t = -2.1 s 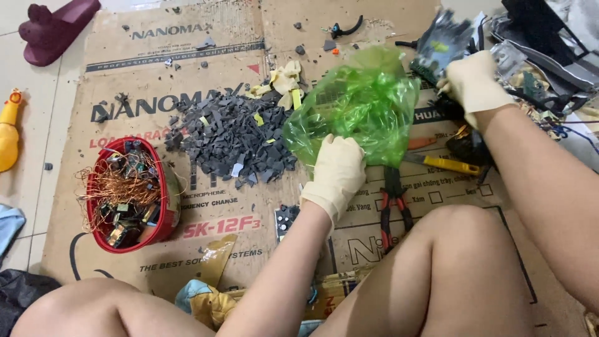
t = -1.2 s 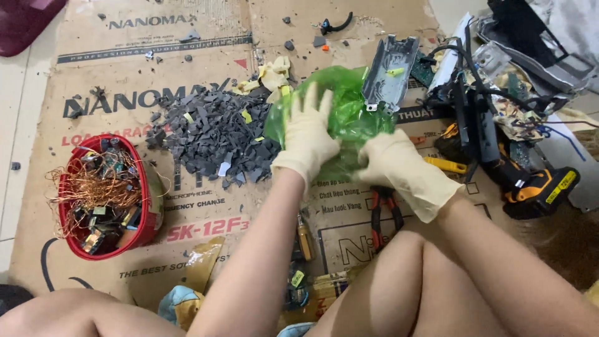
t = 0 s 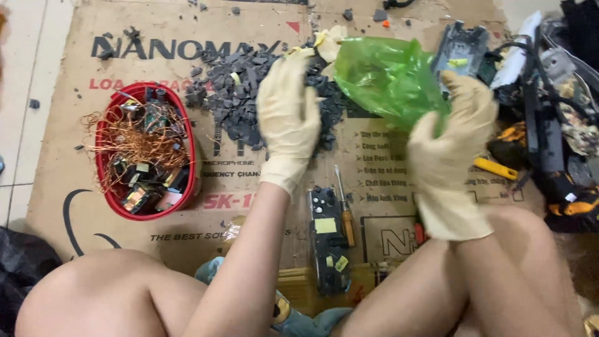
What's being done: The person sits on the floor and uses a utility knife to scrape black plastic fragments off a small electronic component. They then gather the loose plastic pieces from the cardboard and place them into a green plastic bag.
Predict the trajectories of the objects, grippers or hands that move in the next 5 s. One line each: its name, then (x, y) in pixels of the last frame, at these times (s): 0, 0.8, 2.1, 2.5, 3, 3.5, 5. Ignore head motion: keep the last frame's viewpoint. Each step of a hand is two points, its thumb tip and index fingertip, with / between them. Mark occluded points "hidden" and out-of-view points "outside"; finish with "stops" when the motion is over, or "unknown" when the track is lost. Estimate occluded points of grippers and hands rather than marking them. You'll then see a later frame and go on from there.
green plastic bag: (388, 80) (407, 104) (401, 96) (398, 97) (408, 105) stops
red and black pliers: (421, 232) (433, 196) (380, 184) stops
pile of black plastic fragments: (248, 95) (248, 95) (248, 95) (248, 95) (282, 97) (284, 96) (337, 71)
left hand: (306, 90)/(311, 55) (381, 130)/(367, 134) (355, 86)/(357, 52) (367, 112)/(374, 103) (239, 63)/(224, 46) (239, 52)/(240, 51) (338, 12)/(344, 4)
right hand: (439, 118)/(437, 82) (437, 178)/(455, 183) (400, 122)/(398, 120) (388, 116)/(395, 108) (320, 113)/(322, 102) (301, 91)/(321, 75) (380, 29)/(364, 27)

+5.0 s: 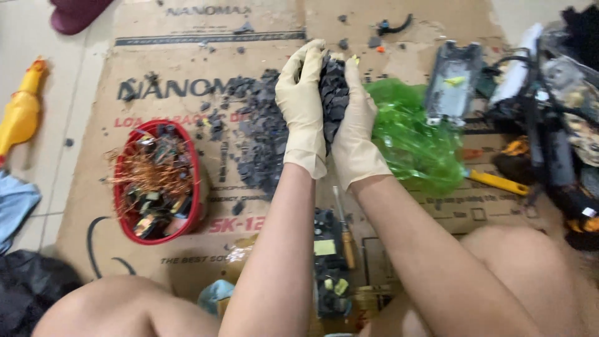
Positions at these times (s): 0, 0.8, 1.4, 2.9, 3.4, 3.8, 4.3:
green plastic bag: (412, 131) (412, 131) (396, 123) (386, 126) (372, 131) stops
pile of black plastic fragments: (329, 98) (280, 127) (280, 127) (280, 127) (259, 128) (260, 113) (234, 122)
crumpled pale yellow tape scraps: (323, 67) (323, 67) (323, 67) (323, 67) (323, 67) (274, 59) hidden
left hand: (314, 54)/(320, 46) (393, 79)/(392, 88) (369, 147)/(330, 151) (347, 156)/(333, 164) (243, 188)/(203, 190) (223, 154)/(201, 151) (209, 127)/(202, 117)
right hand: (353, 67)/(340, 65) (404, 81)/(408, 76) (398, 187)/(409, 163) (390, 159)/(415, 128) (314, 29)/(316, 37) (272, 64)/(282, 70) (234, 113)/(235, 110)

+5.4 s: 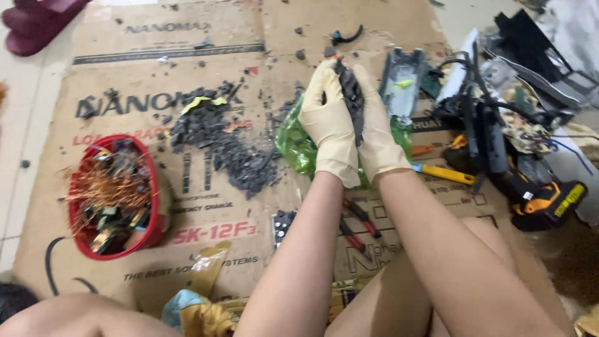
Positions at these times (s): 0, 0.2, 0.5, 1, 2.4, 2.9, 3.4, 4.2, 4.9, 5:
pile of black plastic fragments: (349, 94) (374, 114) (334, 118) (220, 149) (207, 141) (208, 137) (188, 129) (148, 104) (102, 124) (102, 124)
left hand: (329, 76)/(330, 63) (355, 92)/(355, 89) (315, 96)/(313, 92) (322, 101)/(323, 90) (152, 100)/(131, 99) (175, 104)/(187, 111) (158, 95)/(143, 92) (147, 90)/(130, 83) (132, 95)/(112, 87) (134, 96)/(113, 87)
right hand: (362, 84)/(354, 85) (387, 96)/(378, 97) (342, 87)/(337, 95) (326, 101)/(327, 92) (204, 93)/(194, 93) (244, 93)/(252, 104) (288, 32)/(292, 33) (177, 28)/(175, 12) (49, 84)/(39, 74) (57, 106)/(46, 92)

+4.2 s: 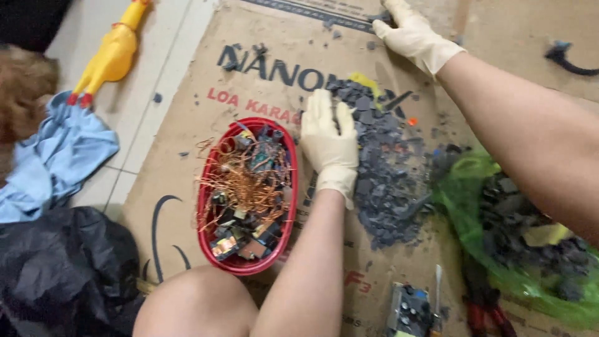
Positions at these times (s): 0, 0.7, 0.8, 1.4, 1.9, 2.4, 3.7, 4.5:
red tub of copper wire and components: (247, 195) (247, 195) (247, 195) (247, 195) (247, 195) (247, 195) (276, 219) (421, 219)
pile of black plastic fragments: (386, 168) (337, 187) (337, 187) (366, 195) (369, 269) stops
left hand: (341, 108)/(325, 91) (325, 110)/(305, 90) (325, 110)/(305, 89) (337, 119)/(322, 102) (373, 91)/(367, 102) (183, 99)/(168, 90) (206, 190)/(209, 187) (239, 137)/(222, 118)
right hand: (381, 26)/(386, 4) (233, 53)/(226, 37) (226, 75)/(221, 54) (348, 107)/(337, 97) (405, 124)/(400, 128) (397, 188)/(393, 176) (306, 283)/(296, 271) (450, 298)/(435, 288)

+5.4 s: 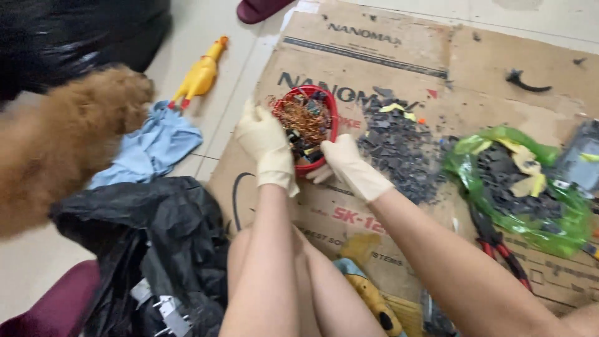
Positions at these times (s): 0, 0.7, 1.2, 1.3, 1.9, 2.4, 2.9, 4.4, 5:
red tub of copper wire and components: (304, 129) (247, 132) stops
pile of black plastic fragments: (398, 152) (421, 144) (431, 129) (426, 130) (427, 131) (515, 141) (569, 174) (397, 156) (401, 158)
left hand: (265, 108)/(258, 94) (393, 93)/(389, 84) (419, 101)/(421, 97) (416, 98)/(420, 97) (413, 112)/(406, 109) (479, 107)/(467, 102) (547, 143)/(538, 146) (368, 181)/(339, 167) (358, 141)/(351, 124)
right hand: (326, 147)/(320, 151) (422, 172)/(450, 162) (417, 142)/(437, 137) (418, 132)/(436, 127) (421, 104)/(423, 108) (495, 104)/(492, 110) (561, 147)/(563, 148) (398, 109)/(398, 106) (419, 124)/(414, 114)

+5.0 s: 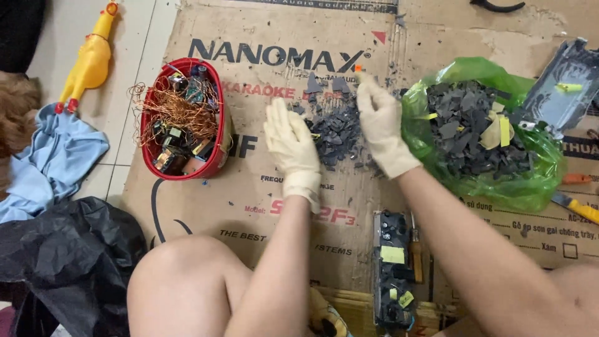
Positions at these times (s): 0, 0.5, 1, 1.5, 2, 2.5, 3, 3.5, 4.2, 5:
green plastic bag: (479, 133) (479, 133) (479, 133) (479, 133) (479, 133) (479, 133) (479, 133) (479, 133) (479, 133) (493, 113)
pile of black plastic fragments: (335, 131) (348, 115) (335, 118) (334, 119) (337, 124) (408, 133) (554, 125) (539, 157) stops
left hand: (294, 115)/(280, 97) (319, 77)/(319, 63) (310, 69)/(329, 75) (321, 106)/(326, 93) (328, 113)/(335, 98) (378, 106)/(380, 92) (494, 71)/(486, 73) (328, 164)/(312, 149) (341, 172)/(307, 149) (409, 192)/(429, 157)
right hand: (358, 83)/(355, 71) (357, 95)/(347, 84) (335, 102)/(329, 87) (332, 114)/(344, 96) (329, 109)/(331, 103) (378, 101)/(381, 96) (516, 71)/(516, 72) (393, 90)/(384, 82) (365, 151)/(361, 138) (449, 120)/(435, 105)

